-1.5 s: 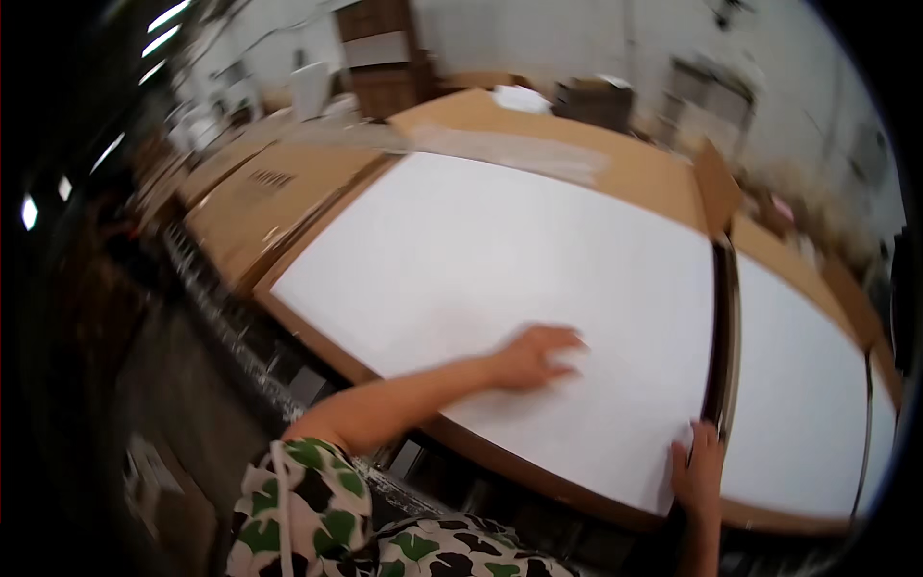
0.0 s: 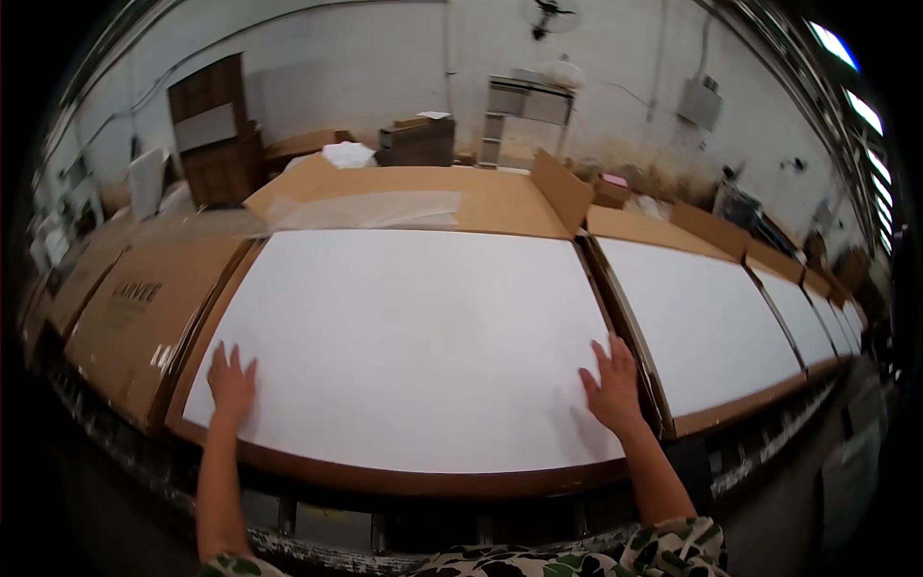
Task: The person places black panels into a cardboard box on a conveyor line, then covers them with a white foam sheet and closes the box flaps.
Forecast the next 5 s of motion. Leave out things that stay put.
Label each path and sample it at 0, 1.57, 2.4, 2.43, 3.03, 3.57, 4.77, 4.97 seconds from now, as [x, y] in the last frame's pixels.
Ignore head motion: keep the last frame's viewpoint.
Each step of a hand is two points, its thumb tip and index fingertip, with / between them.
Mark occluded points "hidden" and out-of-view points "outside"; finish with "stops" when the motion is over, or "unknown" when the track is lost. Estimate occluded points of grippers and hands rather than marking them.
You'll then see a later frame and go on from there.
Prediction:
large GARVEE cardboard box with hinged lid: [411, 325] [450, 245] [435, 268] [436, 268] [414, 278] [398, 262] [479, 284] [468, 327]
left hand: [251, 365]/[233, 346] [614, 373]/[610, 355] [641, 366]/[633, 353] [641, 367]/[632, 354] [635, 365]/[633, 354] [239, 256]/[229, 257] [184, 369]/[183, 359] [251, 430]/[239, 405]
right hand: [583, 373]/[596, 343] [595, 234]/[599, 241] [602, 260]/[607, 260] [604, 261]/[609, 261] [606, 265]/[608, 253] [606, 264]/[611, 260] [734, 306]/[727, 296] [705, 369]/[708, 308]

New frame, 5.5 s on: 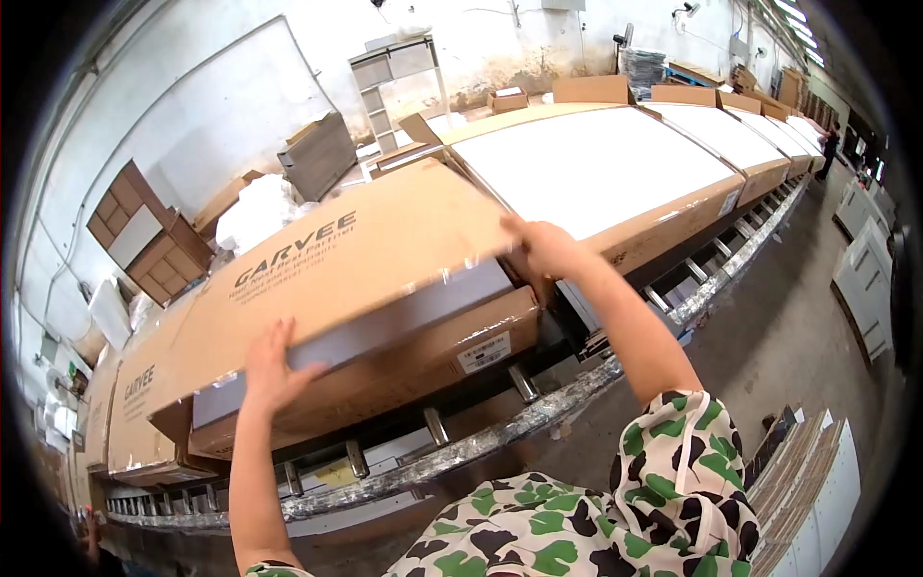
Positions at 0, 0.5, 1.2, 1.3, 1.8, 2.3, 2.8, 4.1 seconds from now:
large GARVEE cardboard box with hinged lid: [339, 303] [359, 287] stops
small black square panel: [597, 292] [597, 292] [597, 292] [597, 292] [597, 292] [645, 332] [703, 544] [789, 564]
left hand: [324, 374]/[293, 323] [341, 409]/[324, 362] [573, 267]/[551, 241] [555, 236]/[529, 218] [634, 265]/[622, 265] [645, 351]/[646, 359] [710, 538]/[707, 539] outside
right hand: [534, 254]/[508, 220] [633, 323]/[641, 302] [708, 412]/[712, 401] [722, 394]/[725, 384] [754, 259]/[751, 255] [690, 270]/[683, 270] [701, 340]/[695, 343] [712, 422]/[703, 423]

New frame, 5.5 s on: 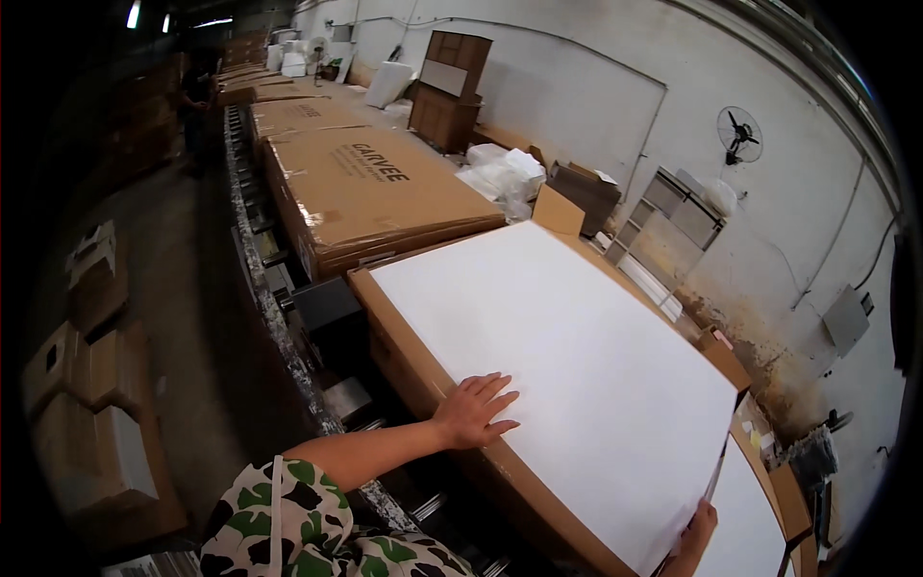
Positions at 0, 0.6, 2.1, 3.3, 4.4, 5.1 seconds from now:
large white foam sheet: [577, 361] [681, 323] [512, 314] stops
long narrow taped cardboard box: hidden [630, 532] [658, 480] [672, 496] [598, 444] [598, 444]
left hand: [512, 423]/[515, 393] [474, 429]/[480, 408] [592, 564]/[601, 548] [637, 546]/[632, 504] [523, 454]/[518, 455] [499, 451]/[499, 453]
right hand: [706, 498]/[697, 498] [761, 454]/[746, 441] [596, 556]/[614, 511] [679, 522]/[673, 506] [651, 448]/[654, 448] [652, 457]/[649, 455]

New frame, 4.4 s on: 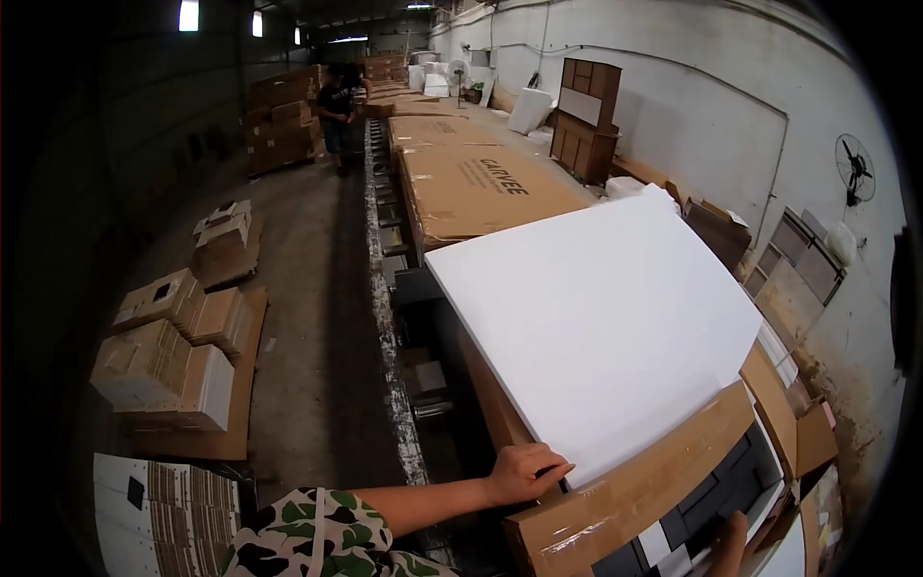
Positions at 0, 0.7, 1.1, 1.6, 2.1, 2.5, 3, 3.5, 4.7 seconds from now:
small black square panel: hidden [700, 517] [700, 540] [701, 542] [702, 545] [706, 544] [716, 526] [737, 572] outside
left hand: [567, 466]/[563, 466] [547, 457]/[546, 458] [551, 465]/[551, 461] [551, 467]/[551, 463] [554, 470]/[554, 464] [553, 470]/[553, 465] [555, 462]/[553, 460] [442, 319]/[425, 291] outside/[552, 522]
right hand: [721, 517]/[725, 518] [712, 522]/[712, 520] [703, 539]/[706, 541] [708, 538]/[714, 539] [717, 538]/[719, 537] [727, 538]/[727, 537] [728, 522]/[751, 514] outside outside

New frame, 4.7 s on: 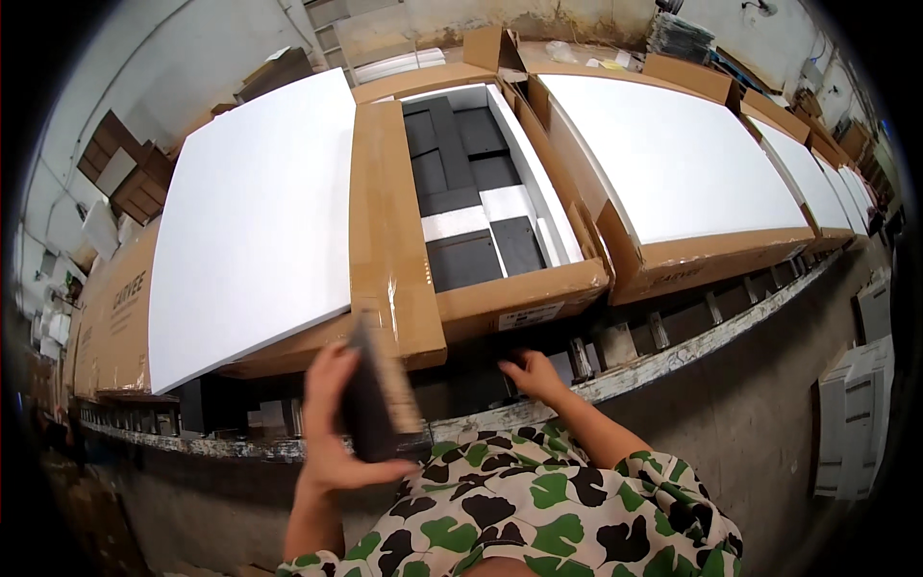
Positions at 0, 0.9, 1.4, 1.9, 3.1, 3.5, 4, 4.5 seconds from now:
small thin white foam piece: hidden hidden hidden hidden [508, 149] [514, 174] [511, 165] [476, 167]
small black panels with raw edges: [378, 397] [503, 147] [494, 168] [492, 180] [498, 178] [498, 178] [498, 178] hidden
left hand: [410, 463]/[352, 355] [391, 357]/[374, 337] [313, 399]/[309, 395] [306, 396]/[304, 391] [310, 396]/[309, 391] [314, 390]/[312, 385] [316, 398]/[315, 393] [365, 377]/[357, 355]
right hand: [499, 367]/[504, 358] [512, 144]/[523, 142] [508, 161]/[516, 159] [498, 185]/[500, 182] [504, 132]/[504, 129] [500, 153]/[499, 154] [517, 187]/[514, 183] [435, 222]/[442, 231]

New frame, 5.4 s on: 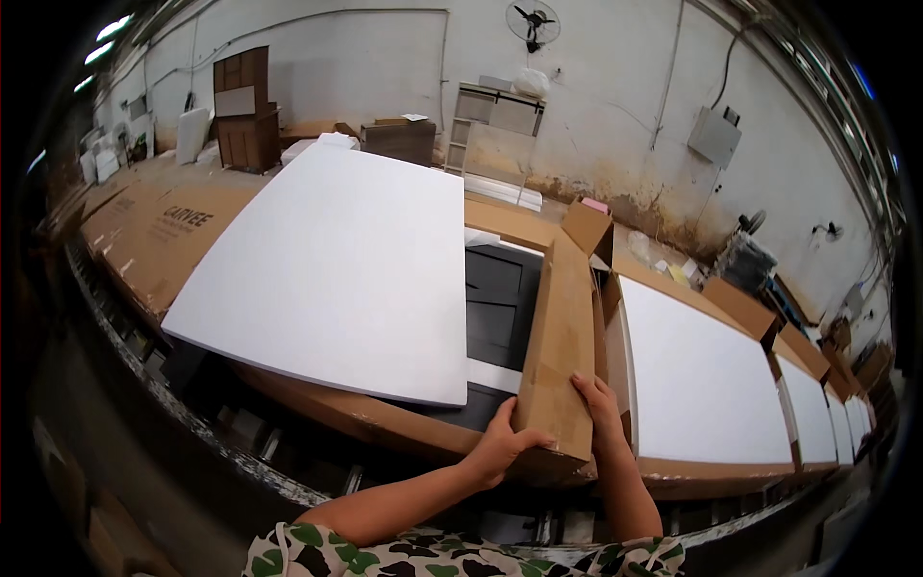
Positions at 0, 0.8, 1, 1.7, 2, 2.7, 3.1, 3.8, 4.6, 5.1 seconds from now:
large white foam sheet: [346, 274] [346, 274] [346, 274] [342, 278] [359, 281] [437, 253] [437, 296] [428, 318] [450, 336] [450, 336]
long narrow taped cardboard box: [560, 353] [566, 354] [564, 350] [532, 354] [532, 354] hidden hidden hidden hidden hidden
left hand: [552, 435]/[534, 404] [510, 473]/[518, 441] [514, 472]/[520, 443] [170, 327]/[181, 331] [214, 365]/[218, 358] [416, 439]/[407, 401] [412, 447]/[399, 410] [446, 458]/[437, 415] [377, 504]/[372, 491] [425, 521]/[417, 501]
right hand: [579, 378]/[571, 377] [578, 377]/[590, 368] [550, 426]/[555, 404] [422, 415]/[417, 439] [382, 396]/[367, 392] [622, 336]/[596, 332] [616, 339]/[608, 343] [591, 369]/[604, 375] [505, 540]/[512, 525] [468, 524]/[486, 509]

